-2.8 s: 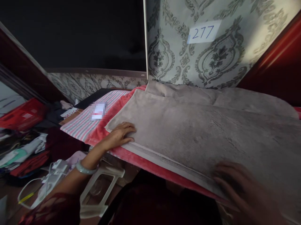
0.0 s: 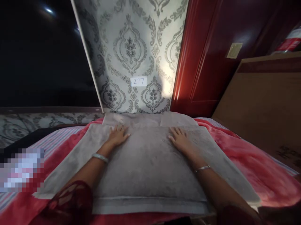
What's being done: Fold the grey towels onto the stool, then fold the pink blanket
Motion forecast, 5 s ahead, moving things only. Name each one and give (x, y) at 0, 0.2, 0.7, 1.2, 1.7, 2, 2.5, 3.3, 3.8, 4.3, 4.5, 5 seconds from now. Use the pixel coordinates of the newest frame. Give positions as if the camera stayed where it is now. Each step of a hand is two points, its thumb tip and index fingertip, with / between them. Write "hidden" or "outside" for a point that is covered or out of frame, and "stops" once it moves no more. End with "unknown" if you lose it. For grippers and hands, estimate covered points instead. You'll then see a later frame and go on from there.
grey towel with a band: (148, 156) (148, 156) (148, 156) (148, 156) (146, 157) (147, 156) (145, 157) (152, 160) (165, 159) (173, 157) (171, 158) (171, 159)
left hand: (129, 141)/(130, 133) (128, 139)/(125, 132) (107, 136)/(105, 131) (97, 136)/(95, 131) (88, 137)/(86, 132) (88, 136)/(89, 133) (86, 137)/(86, 139) (109, 135)/(115, 128) (151, 157)/(158, 147) (165, 146)/(164, 142) (141, 137)/(143, 137) (127, 141)/(126, 141)
right hand: (169, 137)/(170, 130) (171, 140)/(171, 135) (171, 142)/(172, 136) (171, 143)/(173, 136) (173, 144)/(174, 137) (174, 145)/(173, 137) (171, 142)/(172, 136) (170, 141)/(170, 135) (170, 140)/(170, 134) (171, 140)/(171, 135) (172, 139)/(171, 135) (165, 149)/(166, 151)

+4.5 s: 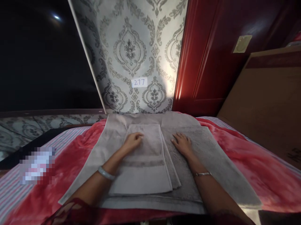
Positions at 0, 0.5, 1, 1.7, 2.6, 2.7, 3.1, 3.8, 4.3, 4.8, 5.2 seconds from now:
left hand: (141, 138)/(143, 137) (128, 141)/(128, 141) (125, 140)/(126, 138) (128, 143)/(126, 136) (127, 142)/(125, 136) (127, 143)/(125, 136) (128, 144)/(126, 137) (129, 142)/(126, 136) (128, 142)/(126, 136) (141, 139)/(145, 135) (158, 125)/(159, 126)
right hand: (173, 139)/(173, 135) (165, 149)/(167, 152) (163, 159)/(168, 162) (163, 163)/(164, 162) (158, 130)/(159, 132) (158, 128)/(159, 131) (161, 130)/(161, 132) (161, 141)/(163, 143) (164, 161)/(167, 163) (162, 168)/(164, 168) (162, 170)/(163, 168)

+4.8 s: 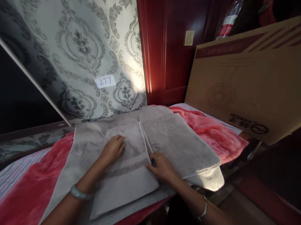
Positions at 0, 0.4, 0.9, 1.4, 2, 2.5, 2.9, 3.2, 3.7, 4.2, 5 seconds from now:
left hand: (121, 144)/(124, 138) (136, 124)/(138, 125) (139, 125)/(137, 126) (140, 125)/(140, 126) (141, 125)/(141, 125) (141, 125)/(140, 127) (135, 127)/(136, 122) (135, 137)/(135, 130) (136, 136)/(135, 130) (141, 137)/(142, 130) (141, 137)/(142, 130)
right hand: (147, 166)/(149, 165) (148, 168)/(148, 166) (149, 169)/(149, 169) (152, 173)/(155, 174) (150, 165)/(150, 161) (132, 181)/(131, 160) (132, 181)/(132, 161) (133, 181)/(131, 161) (132, 180)/(131, 161) (138, 185)/(133, 164) unknown

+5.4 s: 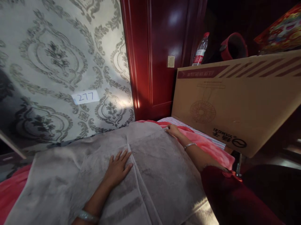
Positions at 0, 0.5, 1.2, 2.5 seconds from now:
grey towel with a band: (140, 174) (140, 178) (142, 181) (142, 181)
left hand: (131, 163)/(131, 153) (135, 158)/(136, 151) (150, 138)/(150, 135) (150, 137)/(149, 133)
right hand: (167, 131)/(165, 130) (151, 134)/(150, 130) (193, 178)/(185, 167) (199, 208)/(198, 200)

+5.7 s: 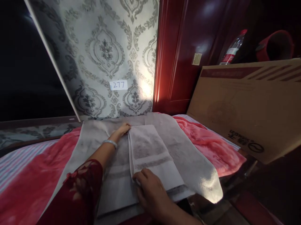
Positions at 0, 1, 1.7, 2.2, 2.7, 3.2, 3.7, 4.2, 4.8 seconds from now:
grey towel with a band: (143, 159) (137, 162) (138, 163) (138, 164) (137, 164) (139, 160) (138, 162) stops
right hand: (143, 190)/(133, 183) (122, 195)/(115, 196) (121, 195)/(116, 199) (119, 198)/(113, 201) (116, 200)/(112, 202) (161, 159)/(159, 150) (156, 159)/(154, 150) (125, 191)/(118, 171) (122, 200)/(114, 179)

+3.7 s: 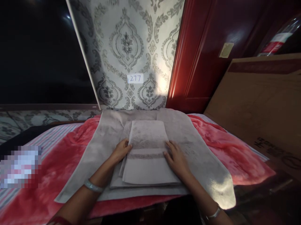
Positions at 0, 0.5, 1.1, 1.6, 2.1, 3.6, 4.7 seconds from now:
left hand: (133, 145)/(132, 144) (134, 128)/(133, 123) (131, 127)/(133, 123) (143, 133)/(143, 127) (143, 134)/(142, 128) (143, 133)/(143, 127) (140, 144)/(142, 135)
right hand: (165, 151)/(163, 143) (133, 173)/(129, 155) (131, 178)/(125, 161) (129, 188)/(124, 165) (145, 169)/(139, 156) (126, 188)/(120, 168) (128, 185)/(122, 168)

